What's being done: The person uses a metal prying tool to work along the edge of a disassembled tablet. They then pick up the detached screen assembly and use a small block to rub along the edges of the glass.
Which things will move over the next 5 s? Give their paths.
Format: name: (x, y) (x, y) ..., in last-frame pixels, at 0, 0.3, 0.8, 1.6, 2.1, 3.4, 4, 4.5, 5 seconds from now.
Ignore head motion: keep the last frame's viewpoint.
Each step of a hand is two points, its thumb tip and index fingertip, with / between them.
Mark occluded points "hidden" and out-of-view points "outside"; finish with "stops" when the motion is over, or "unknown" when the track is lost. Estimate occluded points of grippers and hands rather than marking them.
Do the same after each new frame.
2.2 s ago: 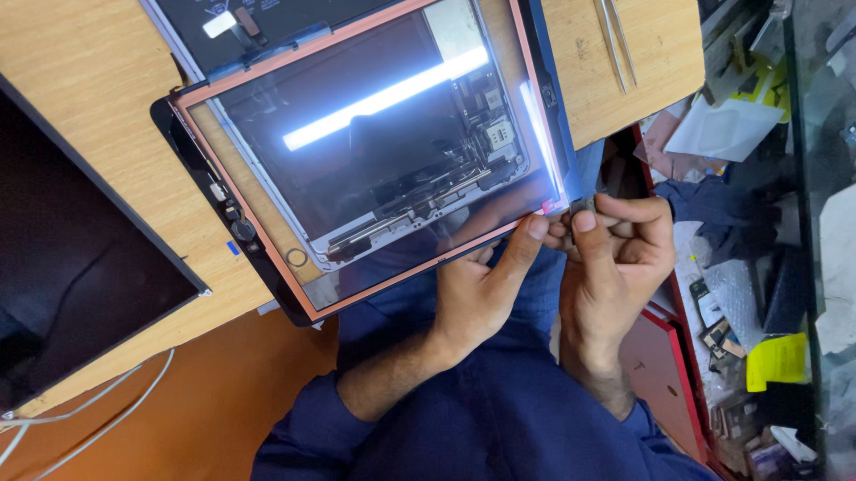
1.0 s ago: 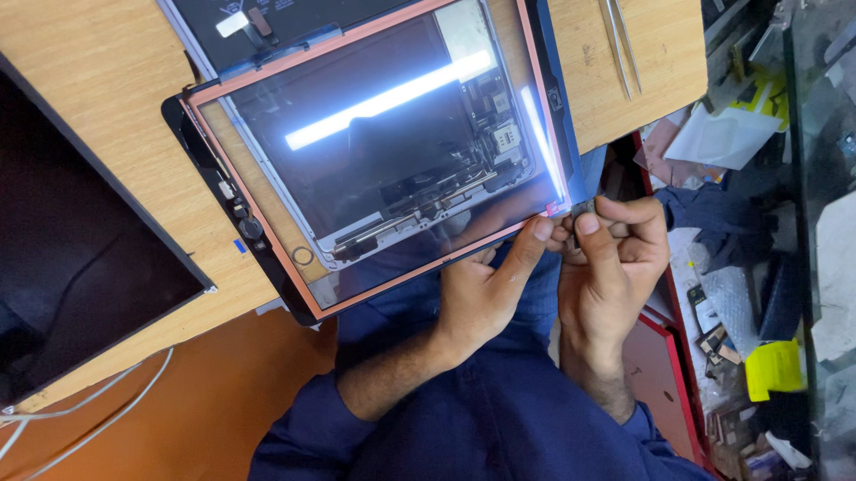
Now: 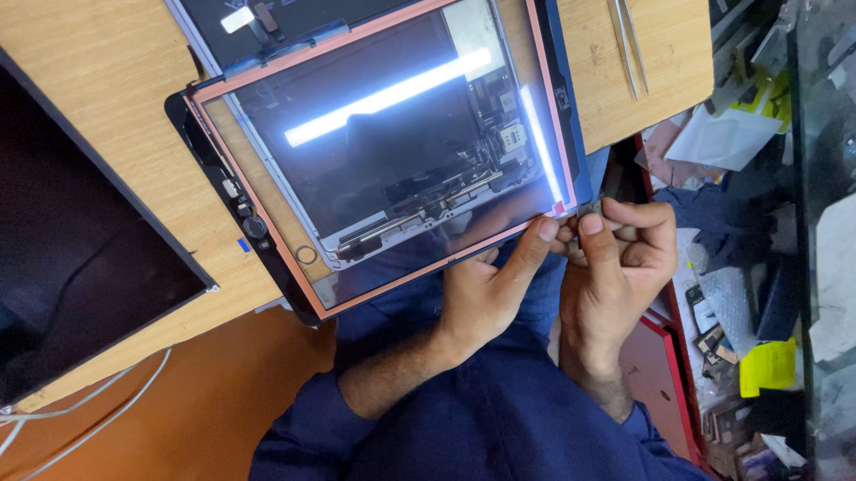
tablet digitizer glass with black and copper border: (377, 140) (375, 143) (376, 143) (373, 143) (380, 133) (427, 127) (436, 176) (487, 173) (384, 114)
left hand: (548, 229)/(554, 212) (547, 228)/(554, 211) (548, 229)/(554, 211) (548, 238)/(547, 213) (545, 277)/(552, 244) (246, 357)/(236, 357) (485, 336)/(466, 271) (424, 311)/(454, 263) (499, 317)/(489, 239)
right hand: (595, 215)/(612, 213) (593, 216)/(608, 214) (594, 216)/(613, 214) (583, 220)/(602, 218) (577, 220)/(598, 225) (616, 197)/(576, 213) (613, 251)/(588, 261) (690, 233)/(576, 205) (648, 205)/(559, 196)

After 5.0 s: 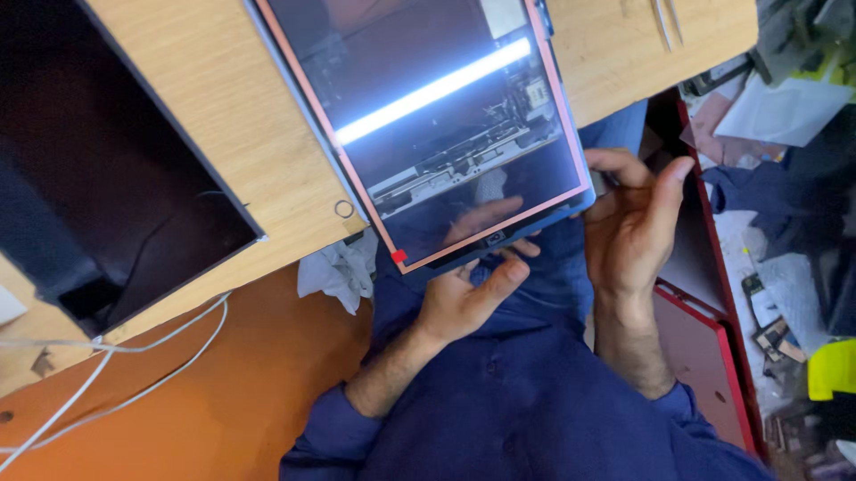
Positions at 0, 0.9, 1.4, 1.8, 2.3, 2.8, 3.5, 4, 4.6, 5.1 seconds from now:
left hand: (525, 273)/(517, 204) (591, 205)/(584, 162) (591, 208)/(586, 171) (590, 211)/(583, 176) (591, 214)/(581, 183) (590, 211)/(577, 180) stops
right hand: (671, 165)/(584, 164) (634, 172)/(646, 154) (631, 169)/(640, 156) (627, 174)/(636, 160) (629, 175)/(634, 167) (632, 174)/(638, 166) (626, 174)/(633, 170) (632, 164)/(638, 158) (627, 165)/(633, 161) (627, 170)/(630, 163)

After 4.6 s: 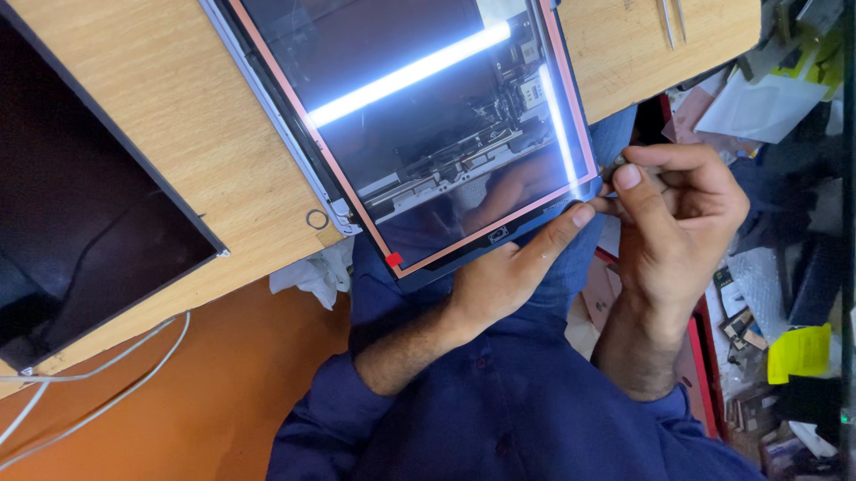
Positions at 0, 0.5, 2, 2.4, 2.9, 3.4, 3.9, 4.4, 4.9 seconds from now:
tablet digitizer glass with black and copper border: (405, 81) (404, 82) (404, 82) (403, 83) (404, 83) (404, 82) (404, 80) (416, 74) (424, 68)
small flat metal prying blade: (614, 168) (613, 173) (613, 167) (613, 165) (612, 164) (608, 170) (610, 196) (642, 223) (624, 284)
left hand: (585, 219)/(574, 184) (587, 217)/(572, 182) (582, 212)/(568, 177) (582, 215)/(567, 179) (583, 213)/(569, 179) (582, 213)/(568, 177) (583, 213)/(569, 174) (574, 252)/(563, 224) (562, 271)/(558, 250)
right hand: (630, 167)/(635, 162) (629, 171)/(631, 164) (624, 168)/(635, 161) (625, 165)/(634, 162) (625, 163)/(633, 159) (621, 174)/(628, 171) (599, 180)/(626, 184) (621, 220)/(654, 213) (599, 265)/(633, 263)

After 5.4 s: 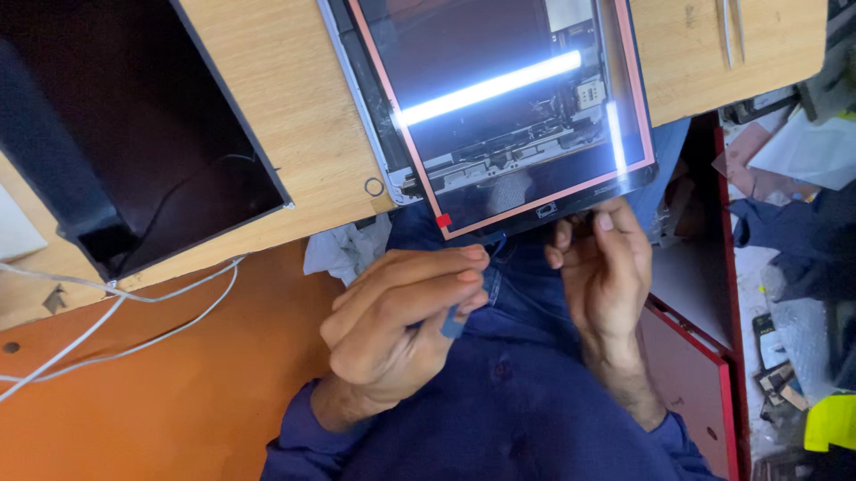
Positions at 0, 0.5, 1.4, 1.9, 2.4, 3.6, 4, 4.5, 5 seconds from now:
tablet digitizer glass with black and copper border: (495, 64) (491, 54) (466, 64) (514, 103) (525, 159) (499, 90) (523, 98) (526, 58) (507, 61)
small flat metal prying blade: (586, 222) hidden hidden hidden hidden (756, 150) (724, 177) hidden hidden
blue adhesive backing strip: (457, 318) (418, 265) hidden hidden hidden hidden hidden hidden hidden
left hand: (488, 284)/(465, 274) (329, 327)/(326, 310) (402, 288)/(394, 264) (582, 284)/(601, 247) (509, 325)/(535, 304) (599, 214)/(619, 148) (601, 205)/(622, 173) (602, 195)/(621, 156) (609, 222)/(620, 164)
right hand: (613, 213)/(588, 200) (602, 202)/(571, 195) (626, 203)/(588, 194) (642, 244)/(596, 236) (603, 239)/(538, 234) (722, 112)/(729, 117) (679, 146)/(676, 157) (670, 178)/(664, 165) (631, 178)/(624, 169)

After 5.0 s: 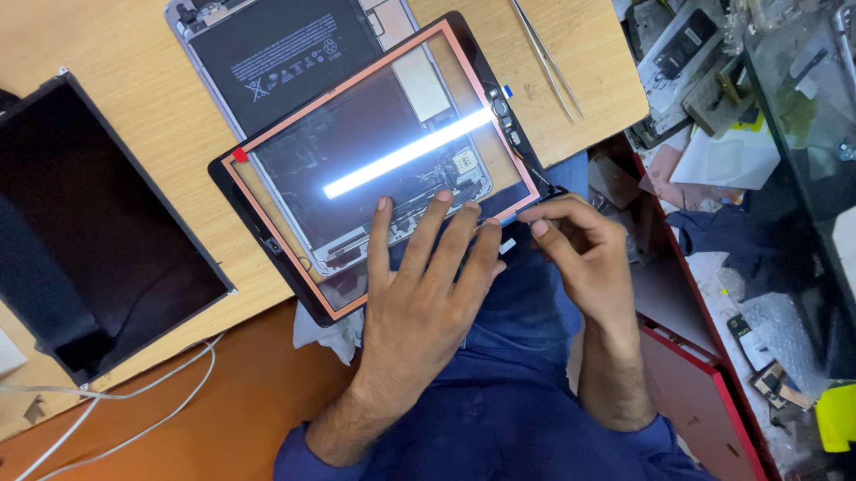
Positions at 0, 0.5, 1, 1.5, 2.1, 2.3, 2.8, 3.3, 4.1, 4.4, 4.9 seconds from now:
tablet digitizer glass with black and copper border: (380, 168) (381, 169) (383, 174) (384, 179) (380, 186) (384, 182) (392, 172) (389, 163) (392, 170) stops
small flat metal prying blade: hidden hidden hidden hidden hidden (584, 219) (601, 224) (622, 231) (566, 206) (568, 206) (560, 220)
left hand: (501, 272)/(490, 226) (545, 268)/(540, 187) (558, 251)/(544, 192) (556, 263)/(552, 195) (531, 273)/(540, 226) (512, 278)/(526, 232) (504, 263)/(514, 221) (507, 257)/(511, 220) (504, 260)/(512, 221) (503, 261)/(511, 221) (533, 250)/(529, 184)
right hand: (532, 225)/(525, 218) (525, 224)/(521, 206) (547, 248)/(542, 236) (579, 210)/(556, 207) (544, 233)/(533, 229) (556, 208)/(556, 207) (532, 218)/(526, 198) (605, 230)/(635, 216) (573, 208)/(592, 197) (572, 207)/(590, 196) (563, 224)/(578, 212)

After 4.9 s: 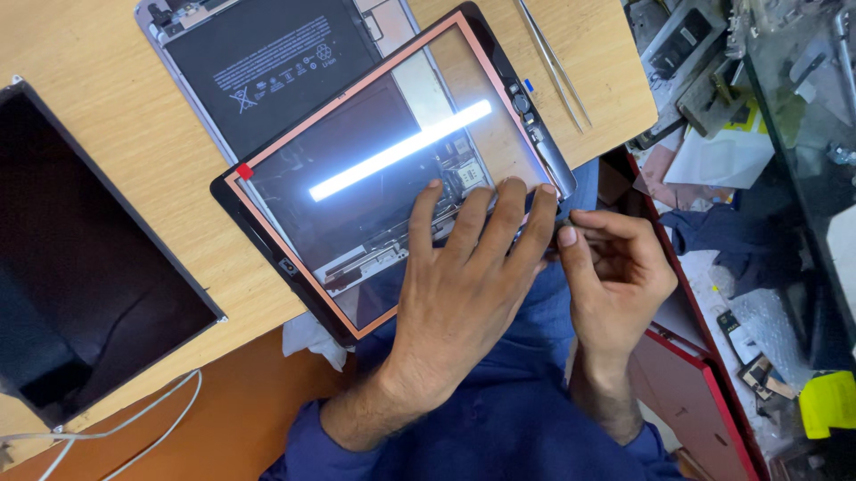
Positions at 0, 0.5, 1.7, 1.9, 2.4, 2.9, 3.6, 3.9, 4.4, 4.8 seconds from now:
left hand: (542, 258)/(540, 190) (524, 234)/(547, 183) (548, 262)/(547, 193) (551, 259)/(549, 185) (557, 257)/(550, 201) (555, 277)/(541, 206) (545, 275)/(539, 203) (544, 274)/(538, 205) (545, 271)/(537, 206) (545, 267)/(536, 207)
right hand: (568, 227)/(584, 214) (572, 229)/(591, 222) (588, 218)/(603, 205) (584, 222)/(597, 210) (580, 221)/(591, 212) (579, 218)/(594, 208) (582, 213)/(588, 210) stops

